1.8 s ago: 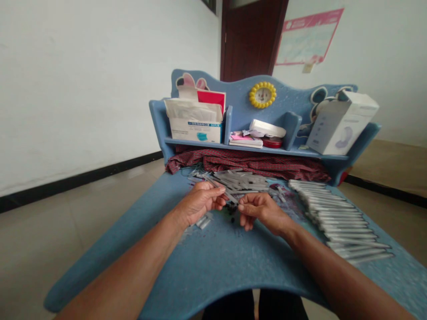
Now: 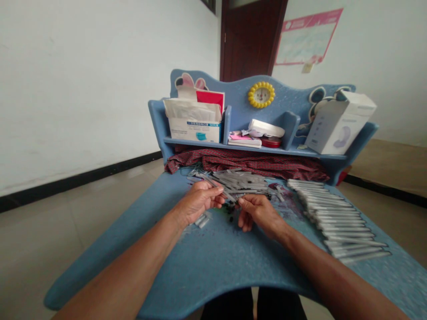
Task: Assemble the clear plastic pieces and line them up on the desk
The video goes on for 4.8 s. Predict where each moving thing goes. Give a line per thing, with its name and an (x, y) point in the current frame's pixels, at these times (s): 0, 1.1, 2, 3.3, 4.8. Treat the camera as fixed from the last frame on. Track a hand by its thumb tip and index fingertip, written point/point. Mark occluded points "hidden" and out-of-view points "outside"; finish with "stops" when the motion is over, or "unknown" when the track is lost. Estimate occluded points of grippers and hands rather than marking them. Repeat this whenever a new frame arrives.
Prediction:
clear plastic pen barrel: (221, 191) (222, 192) (224, 192) (218, 189) (233, 218)
left hand: (225, 190)/(223, 191) (226, 191)/(224, 192) (227, 192)/(226, 192) (226, 195)/(227, 192) (203, 214)/(212, 218)
right hand: (237, 199)/(238, 208) (236, 203)/(238, 206) (239, 203)/(239, 212) (240, 202)/(238, 213) (250, 223)/(258, 228)

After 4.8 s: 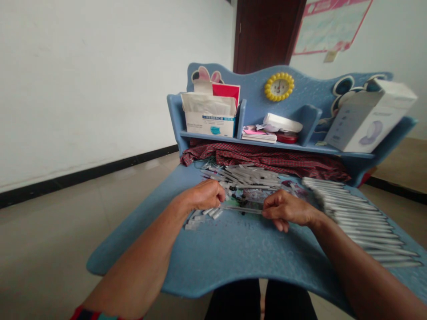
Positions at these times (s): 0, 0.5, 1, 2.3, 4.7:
clear plastic pen barrel: (246, 210) (243, 210) (247, 205) (244, 187) hidden
clear pen cap: hidden (222, 207) (225, 202) (224, 177) hidden
left hand: (216, 204)/(225, 208) (217, 205)/(222, 209) (224, 202)/(227, 204) (224, 176)/(219, 178) (242, 191)/(239, 195)
right hand: (263, 216)/(271, 221) (258, 216)/(264, 222) (264, 206)/(270, 214) (256, 199)/(260, 210) unknown

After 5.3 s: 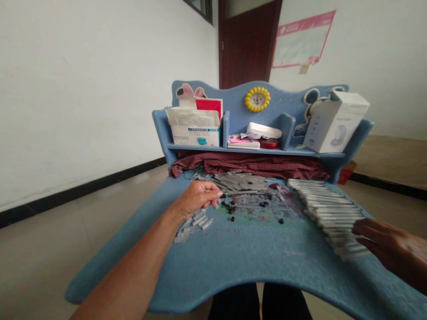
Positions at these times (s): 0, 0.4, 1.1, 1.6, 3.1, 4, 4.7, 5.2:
clear plastic pen barrel: hidden hidden hidden (210, 191) (205, 181) (180, 177) (197, 183) (204, 182)
thin pen refill: hidden hidden hidden (240, 194) (227, 191) (218, 189) (219, 193) hidden
left hand: (222, 193)/(220, 198) (217, 189)/(214, 194) (212, 191)/(210, 197) (213, 194)/(210, 200) (209, 178)/(207, 183) (180, 174)/(181, 177) (200, 178)/(198, 182) (211, 181)/(212, 184)

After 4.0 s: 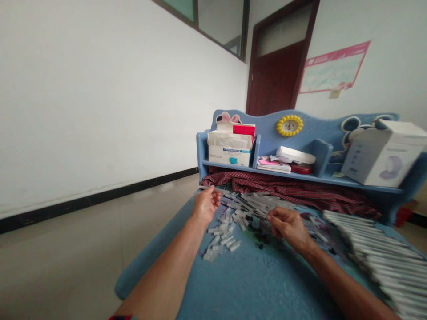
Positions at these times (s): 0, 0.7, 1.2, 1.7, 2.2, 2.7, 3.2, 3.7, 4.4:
clear plastic pen barrel: (215, 190) (231, 198) (238, 198) (237, 196) (244, 201) stops
small black pen plug: hidden hidden (258, 231) (260, 234) (264, 216) (264, 215) stops
left hand: (215, 187)/(216, 190) (233, 193)/(232, 197) (244, 198)/(245, 201) (240, 195)/(240, 198) (245, 197)/(246, 201) (246, 199)/(247, 202) stops
right hand: (268, 217)/(269, 223) (263, 219)/(266, 225) (259, 228)/(264, 233) (263, 239)/(260, 239) (267, 221)/(264, 215) (266, 220)/(264, 214) (264, 219)/(264, 214) (264, 217)/(261, 215) (264, 217)/(263, 220)

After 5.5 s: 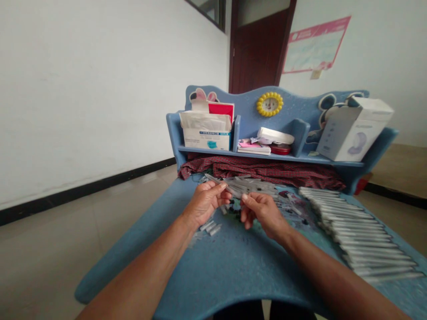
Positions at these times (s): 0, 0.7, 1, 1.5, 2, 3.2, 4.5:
small black pen plug: (242, 197) (243, 198) (241, 199) (241, 201) (236, 223) (237, 228) (237, 228)
small black pen plug: hidden hidden hidden hidden hidden (248, 217) (243, 206)
left hand: (227, 186)/(226, 188) (229, 190)/(228, 187) (226, 187)/(225, 186) (224, 187)/(223, 186) (217, 182)/(216, 184) (221, 183)/(220, 185) (227, 188)/(225, 190)
right hand: (242, 196)/(241, 207) (244, 195)/(242, 211) (240, 199)/(242, 210) (240, 201)/(243, 210) (237, 221)/(243, 226) (250, 215)/(254, 217) (244, 207)/(247, 212)

